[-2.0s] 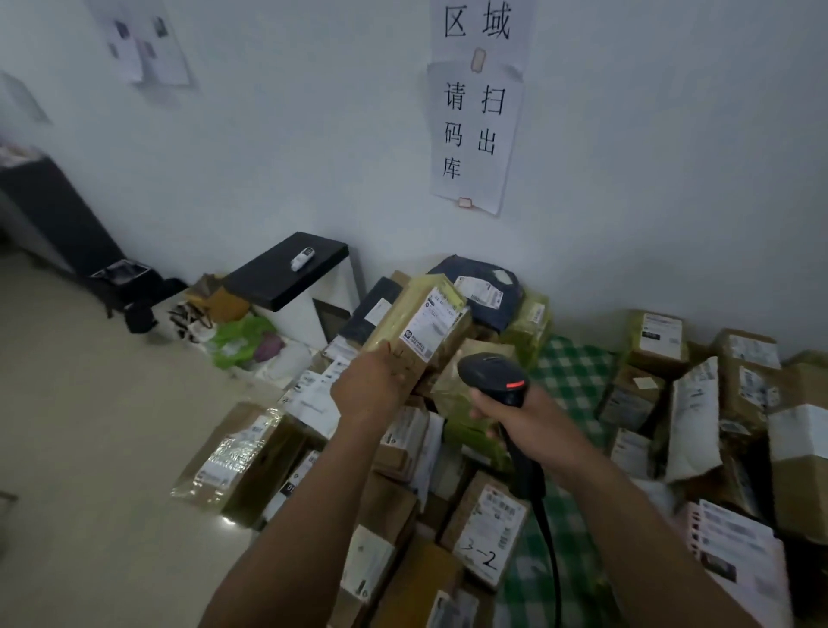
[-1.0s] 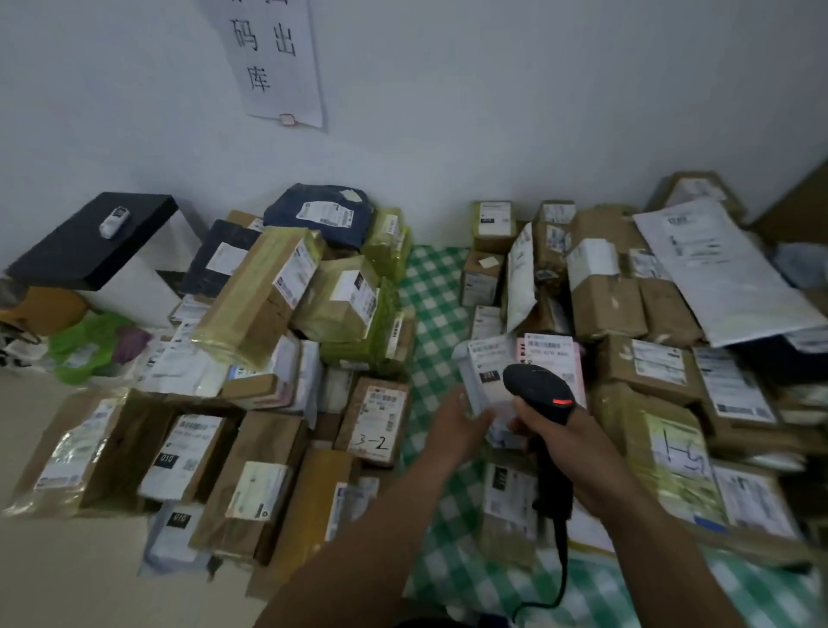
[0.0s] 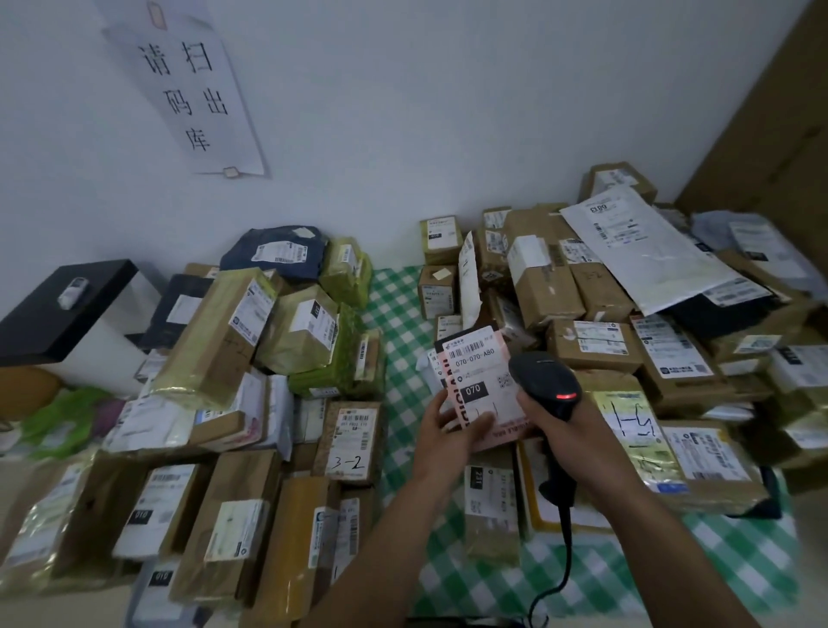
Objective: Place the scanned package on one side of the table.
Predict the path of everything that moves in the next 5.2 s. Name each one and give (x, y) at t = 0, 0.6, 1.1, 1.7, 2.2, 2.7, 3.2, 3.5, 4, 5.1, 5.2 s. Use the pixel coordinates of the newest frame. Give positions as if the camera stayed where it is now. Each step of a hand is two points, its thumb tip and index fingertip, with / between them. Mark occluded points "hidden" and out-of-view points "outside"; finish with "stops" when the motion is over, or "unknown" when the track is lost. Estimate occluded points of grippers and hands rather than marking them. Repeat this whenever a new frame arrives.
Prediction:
black barcode scanner: (550, 401) (547, 398) (456, 368) (411, 366) (398, 382) (410, 385) (469, 391) (519, 408) (499, 397) (445, 331) (442, 327)
pink box: (481, 386) (449, 370) (407, 348) (356, 359) (331, 407) (326, 400) (322, 427) stops
small pale grey mailer bag: (432, 370) (432, 370) (432, 370) (432, 370) (432, 370) (432, 370) (432, 370) (453, 380) (445, 392) (387, 340) (384, 336)
left hand: (491, 415)/(451, 384) (458, 403)/(418, 359) (419, 379)/(378, 337) (362, 391)/(323, 352) (312, 427)/(301, 398) (344, 405)/(302, 387) (423, 412)/(405, 394) (478, 406)/(461, 403) (451, 425)/(447, 414) (405, 379)/(384, 361) (401, 377)/(382, 359)
right hand: (520, 391)/(521, 387) (519, 384)/(526, 386) (426, 369)/(427, 352) (382, 369)/(381, 356) (367, 385)/(371, 380) (380, 386)/(383, 377) (438, 394)/(439, 389) (488, 402)/(493, 403) (471, 392)/(475, 382) (414, 333)/(414, 330) (413, 330)/(413, 326)

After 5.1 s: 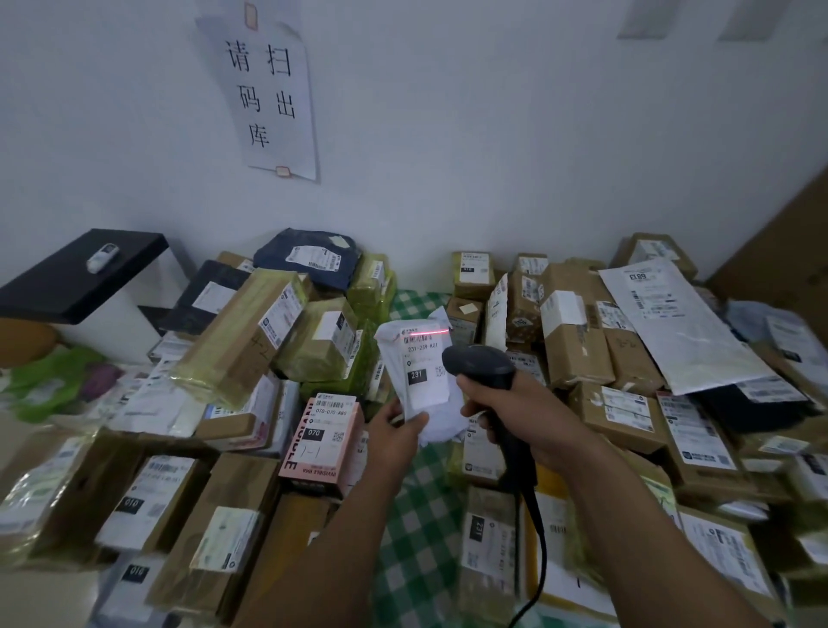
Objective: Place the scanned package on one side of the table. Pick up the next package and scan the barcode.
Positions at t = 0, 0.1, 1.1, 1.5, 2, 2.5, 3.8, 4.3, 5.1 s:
black barcode scanner: (489, 382) (487, 377) (431, 263) (418, 266) (420, 271) (426, 275) (427, 277) (428, 280) (436, 282)
small pale grey mailer bag: (423, 375) (421, 371) (363, 222) (365, 236) (372, 260) (384, 280) (375, 294) (376, 294) (381, 319)
left hand: (426, 415)/(407, 391) (423, 412)/(405, 389) (358, 255)/(360, 246) (351, 264)/(351, 261) (350, 278)/(348, 234) (376, 284)/(372, 286) (369, 273)/(365, 276) (366, 271)/(371, 270) (365, 282)/(351, 280)
right hand: (459, 378)/(456, 373) (458, 375)/(456, 369) (407, 259)/(409, 269) (398, 264)/(400, 270) (401, 269)/(402, 276) (408, 272)/(409, 276) (409, 272)/(410, 272) (410, 276)/(411, 276) (418, 280)/(418, 281)

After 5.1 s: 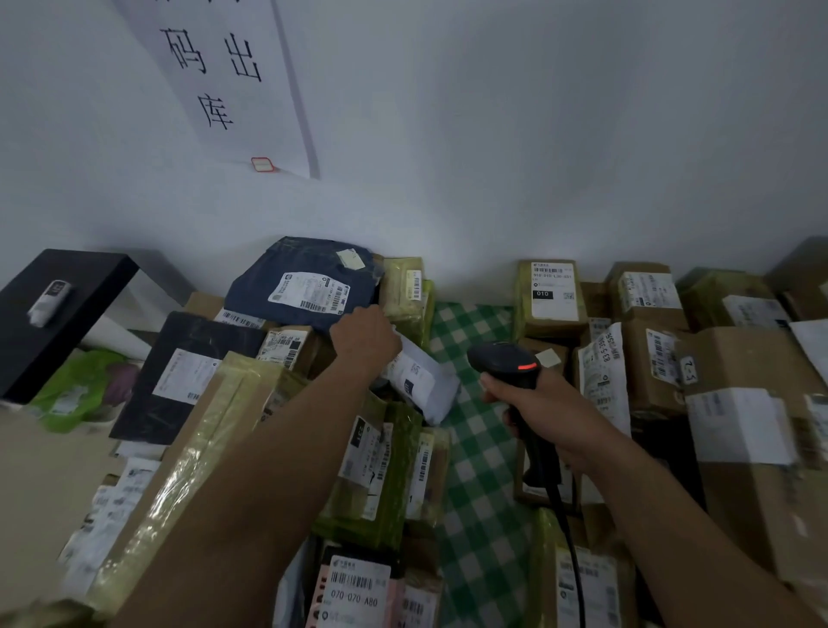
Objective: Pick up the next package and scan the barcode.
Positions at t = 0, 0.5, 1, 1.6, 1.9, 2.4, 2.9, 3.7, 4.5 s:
black barcode scanner: (514, 378) (594, 372) (616, 378) (716, 499) outside outside outside outside outside
yellow-taped box with 010 label: (551, 297) (551, 297) (542, 287) (556, 409) (558, 541) (523, 590) (515, 617) outside outside
left hand: (393, 333)/(374, 328) (531, 313)/(521, 303) (539, 310)/(527, 307) (572, 483)/(487, 410) outside/(537, 549) outside/(449, 610) outside outside outside
right hand: (482, 375)/(481, 372) (562, 362)/(559, 364) (582, 369)/(582, 368) (665, 478)/(675, 454) outside/(733, 626) outside outside outside outside

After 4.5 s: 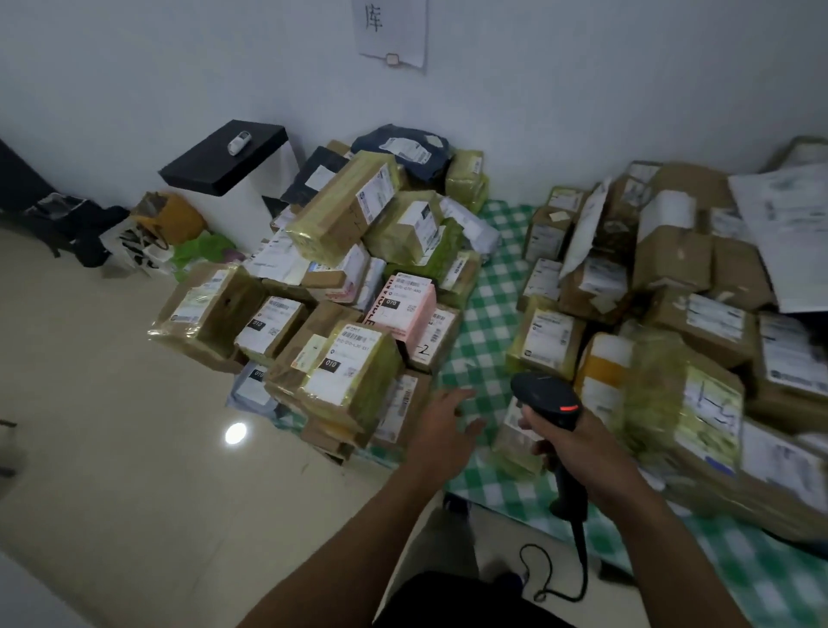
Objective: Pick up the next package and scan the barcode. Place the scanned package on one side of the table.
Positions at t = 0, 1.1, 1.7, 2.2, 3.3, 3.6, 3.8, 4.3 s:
black barcode scanner: (552, 414) (575, 435) (569, 434) (566, 435) (567, 442) (578, 422) (588, 406) (589, 396)
slim tan box: (520, 436) (475, 404) (489, 365) (488, 365) (452, 406) (456, 379) stops
left hand: (481, 418)/(474, 394) (486, 434)/(481, 416) (484, 392)/(475, 352) (479, 392)/(471, 354) (462, 453)/(443, 396) (512, 384)/(489, 358) (541, 343)/(524, 340) (519, 352)/(510, 345)
right hand: (521, 410)/(525, 399) (546, 439)/(552, 418) (541, 450)/(553, 414) (538, 452)/(548, 415) (540, 445)/(546, 426) (553, 420)/(560, 402) (561, 402)/(568, 386) (562, 392)/(571, 375)

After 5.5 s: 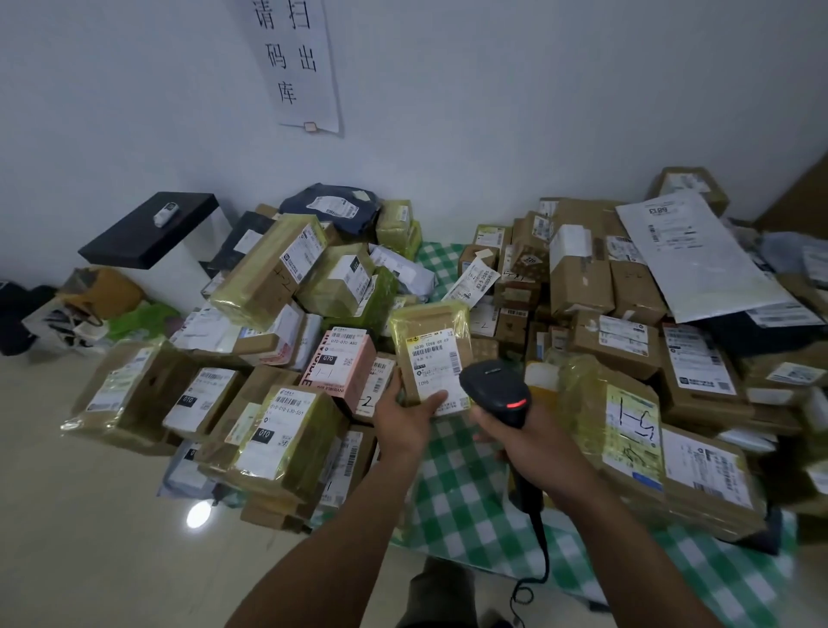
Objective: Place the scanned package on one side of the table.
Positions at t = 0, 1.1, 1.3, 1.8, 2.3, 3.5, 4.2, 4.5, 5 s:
black barcode scanner: (502, 404) (487, 432) (464, 449) (470, 450) (471, 433) (517, 305) (500, 250) (474, 260) (460, 278)
yellow-taped box with yellow-marked label: (433, 359) (412, 416) (398, 447) (394, 440) (366, 464) (386, 439) stops
small brown box with patterned side: (484, 351) (484, 351) (484, 351) (484, 351) (484, 351) (460, 320) (437, 257) (425, 260) (418, 274)
left hand: (447, 396)/(421, 371) (408, 454)/(396, 425) (388, 472)/(376, 450) (433, 474)/(361, 415) (416, 486)/(388, 423) (462, 326)/(447, 302) (442, 277)/(420, 245) (434, 272)/(392, 236) (425, 285)/(389, 250)
right hand: (472, 406)/(477, 385) (457, 433)/(458, 416) (435, 450)/(438, 433) (440, 447)/(445, 432) (442, 434)/(448, 413) (489, 299)/(495, 290) (470, 240)/(483, 234) (446, 259)/(453, 249) (432, 282)/(438, 276)

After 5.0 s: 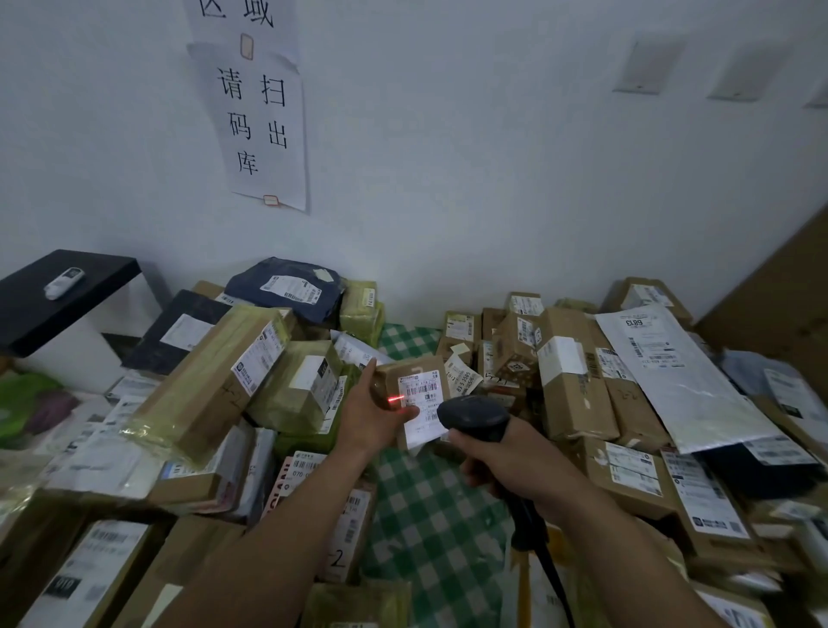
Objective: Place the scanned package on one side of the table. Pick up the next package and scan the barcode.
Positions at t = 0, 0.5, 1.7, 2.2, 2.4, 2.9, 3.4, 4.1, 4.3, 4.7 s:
black barcode scanner: (483, 427) (492, 420) (483, 420) (493, 387) (491, 392) (500, 387) (488, 381) (450, 386) (446, 386) (443, 369)
small brown box with patterned side: (417, 403) (432, 438) (408, 534) (399, 535) stops
narrow white envelope: (462, 377) (462, 377) (462, 377) (444, 389) (444, 394) (443, 390) (431, 374) (396, 378) (392, 379) (377, 368)
left hand: (420, 411)/(372, 361) (430, 446)/(397, 393) (430, 551)/(430, 497) (439, 418)/(425, 393) (444, 418)/(418, 370) (430, 401)/(429, 392) (420, 383)/(413, 368) (382, 361)/(384, 355) (378, 361)/(381, 358) (355, 353)/(355, 347)
right hand: (449, 432)/(453, 422) (459, 418)/(460, 416) (454, 413)/(453, 418) (467, 382)/(467, 390) (469, 388)/(468, 396) (476, 379)/(480, 376) (462, 376)/(469, 363) (426, 394)/(430, 384) (421, 397)/(430, 391) (413, 370)/(415, 379)

